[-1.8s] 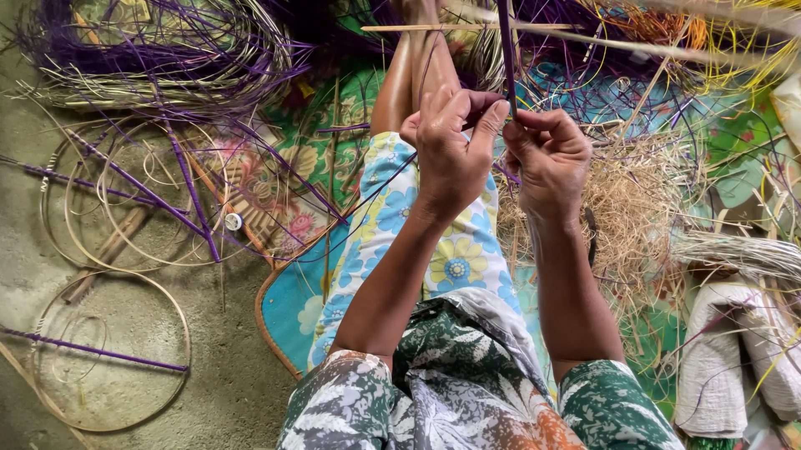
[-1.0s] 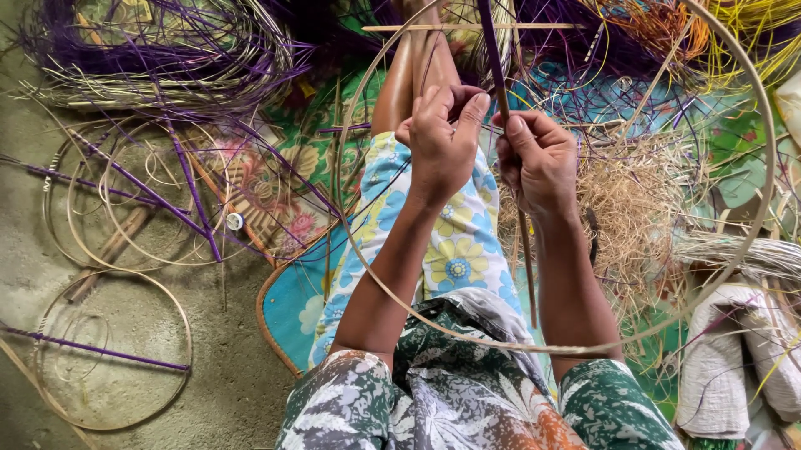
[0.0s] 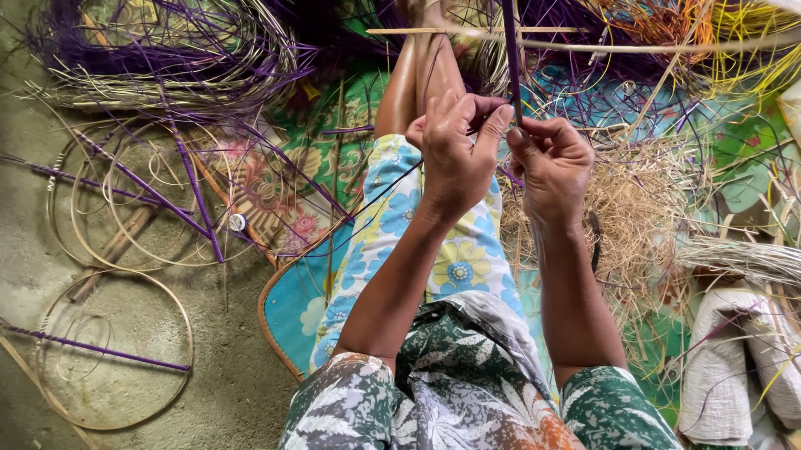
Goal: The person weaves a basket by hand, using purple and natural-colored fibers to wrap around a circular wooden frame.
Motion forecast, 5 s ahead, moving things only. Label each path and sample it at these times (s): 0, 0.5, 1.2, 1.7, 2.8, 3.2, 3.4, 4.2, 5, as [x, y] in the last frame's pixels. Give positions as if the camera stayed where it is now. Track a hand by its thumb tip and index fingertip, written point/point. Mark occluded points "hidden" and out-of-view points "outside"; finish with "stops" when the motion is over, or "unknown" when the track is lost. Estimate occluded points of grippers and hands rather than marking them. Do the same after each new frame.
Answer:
large wooden hoop with partly purple-wrapped stick: [514, 82] [496, 95] [512, 90] [526, 86] [501, 96] [516, 90] [525, 89] [520, 90] [511, 87]
left hand: [511, 108]/[504, 112] [491, 108]/[487, 106] [498, 104]/[488, 111] [517, 110]/[513, 109] [485, 110]/[481, 110] [500, 107]/[498, 107] [510, 108]/[509, 109] [515, 110]/[513, 111] [493, 105]/[490, 103]
right hand: [512, 130]/[520, 125] [502, 133]/[498, 128] [518, 125]/[510, 125] [524, 130]/[528, 130] [514, 129]/[501, 131] [523, 124]/[518, 123] [530, 125]/[526, 124] [513, 135]/[526, 131] [518, 124]/[512, 115]

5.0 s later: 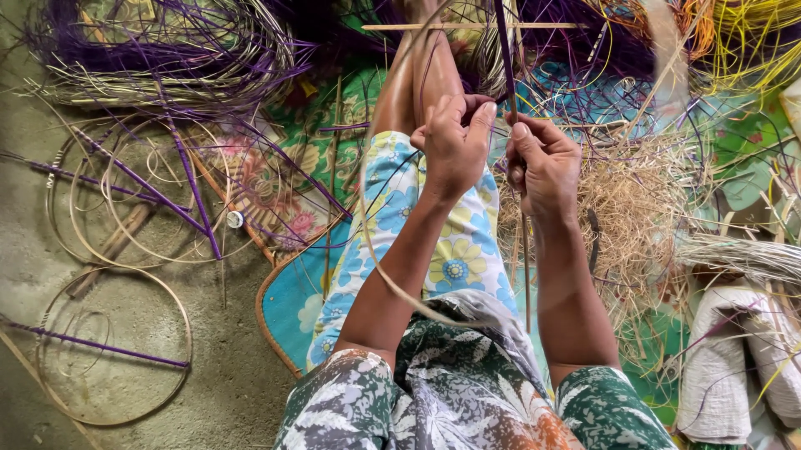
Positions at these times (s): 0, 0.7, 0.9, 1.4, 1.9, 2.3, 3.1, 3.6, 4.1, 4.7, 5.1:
large wooden hoop with partly purple-wrapped stick: [511, 87] [529, 86] [526, 83] [506, 95] [526, 87] [524, 86] [512, 87] [516, 95] [507, 97] [526, 89] [520, 90]
left hand: [492, 105]/[490, 103] [514, 111]/[512, 112] [517, 114]/[512, 114] [500, 110]/[501, 109] [515, 113]/[510, 116] [520, 116]/[513, 118] [506, 114]/[502, 116] [509, 122]/[506, 125] [500, 116]/[499, 114] [513, 120]/[509, 121] [516, 122]/[511, 122]
right hand: [518, 124]/[512, 115] [521, 128]/[530, 126] [516, 132]/[526, 131] [520, 133]/[505, 139] [529, 134]/[524, 134] [521, 140]/[526, 137] [515, 135]/[511, 134] [510, 134]/[524, 134] [518, 135]/[504, 136] [526, 135]/[525, 128] [510, 139]/[521, 131]

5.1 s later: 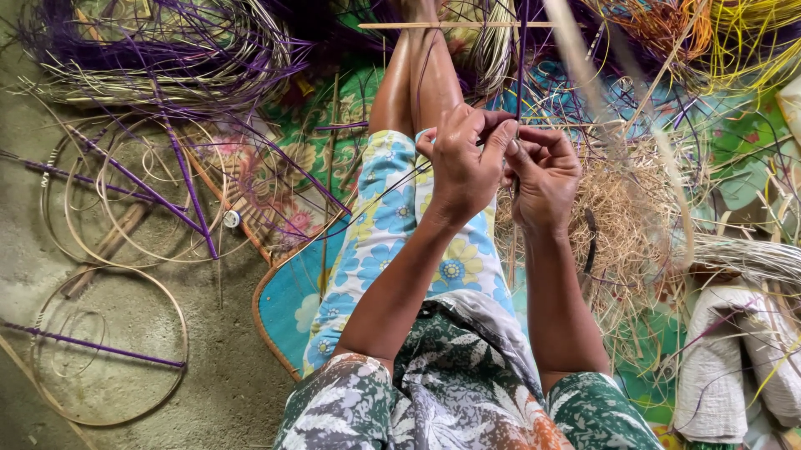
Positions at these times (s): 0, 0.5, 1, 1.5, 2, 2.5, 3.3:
large wooden hoop with partly purple-wrapped stick: [519, 90] [508, 96] [497, 97] [487, 98] [490, 99] [508, 93] [505, 100]
left hand: [515, 122]/[510, 121] [502, 121]/[501, 119] [491, 120]/[492, 120] [483, 125]/[486, 121] [483, 127]/[483, 127] [498, 129]/[494, 131] [500, 131]/[499, 131]
right hand: [509, 139]/[520, 131] [501, 141]/[512, 126] [497, 144]/[501, 121] [499, 142]/[499, 123] [500, 140]/[492, 132] [513, 140]/[510, 138] [497, 147]/[511, 133]

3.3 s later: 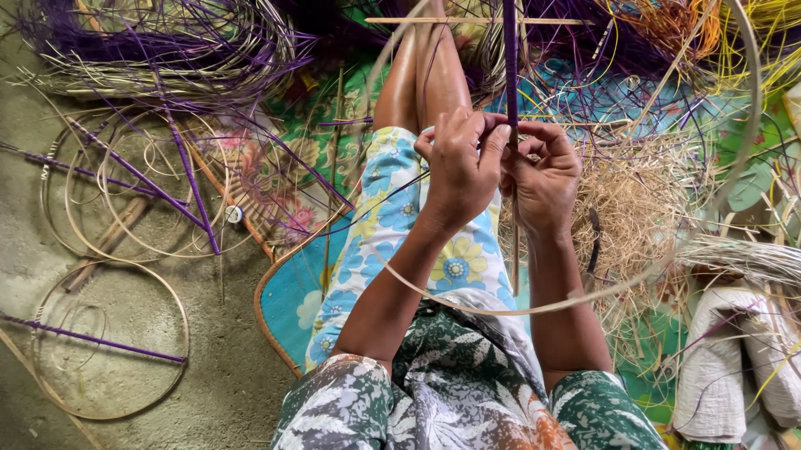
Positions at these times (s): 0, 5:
wooden hoop with purple-wrapped crossbar: [193, 181] [109, 205]
left hand: [506, 126]/[505, 126] [89, 201]/[99, 199]

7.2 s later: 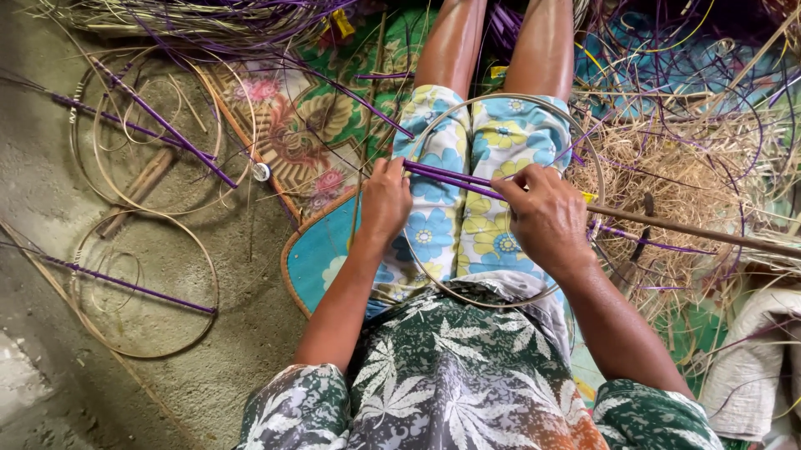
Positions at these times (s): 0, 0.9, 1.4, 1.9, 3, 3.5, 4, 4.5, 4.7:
large wooden hoop with partly purple-wrapped stick: [491, 188] [484, 189] [487, 189] [486, 189] outside [688, 89] [598, 99] stops
wooden hoop with purple-wrapped crossbar: [482, 191] [491, 190] [497, 189] [497, 188] [454, 149] [299, 70] [309, 80] stops
thin purple fiber strand: hidden [535, 161] [536, 162] [537, 161] [735, 182] [623, 158] [580, 141] stops
left hand: [404, 182]/[404, 163] [403, 181]/[404, 164] [400, 179]/[402, 164] [404, 180]/[403, 166] [410, 152]/[410, 148] [318, 106]/[291, 85] [587, 144]/[596, 134] [583, 143]/[590, 151] [584, 145]/[597, 147]
right hand: [516, 193]/[498, 190] [505, 198]/[500, 195] [501, 197]/[495, 190] [504, 200]/[497, 190] [786, 178]/outside [655, 152]/[661, 148] [590, 154]/[592, 146] [592, 150]/[603, 150] [589, 156]/[601, 154]

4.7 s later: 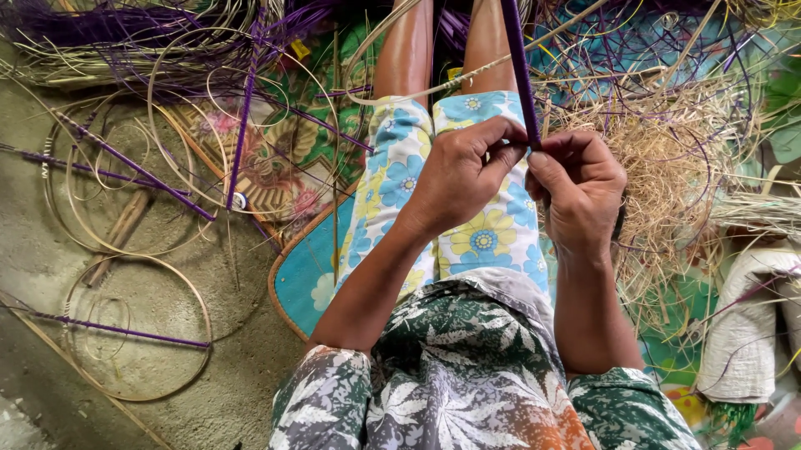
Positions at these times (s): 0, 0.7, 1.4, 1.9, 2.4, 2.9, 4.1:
large wooden hoop with partly purple-wrapped stick: [526, 98] [510, 98] [516, 106] [500, 110] [525, 95] [559, 89] [522, 93]
thin purple fiber strand: [517, 144] [513, 148] [520, 137] [499, 136] [519, 121] [543, 128] [522, 120]
left hand: [519, 145]/[531, 145] [512, 145]/[522, 138] [524, 141]/[527, 135] [504, 132]/[505, 133] [511, 123]/[511, 127] [543, 132]/[536, 135] [514, 124]/[512, 126]
right hand: [531, 152]/[542, 149] [523, 157]/[533, 148] [519, 146]/[534, 148] [513, 153]/[507, 153] [533, 139]/[530, 134] [549, 140]/[558, 139] [538, 143]/[526, 142]

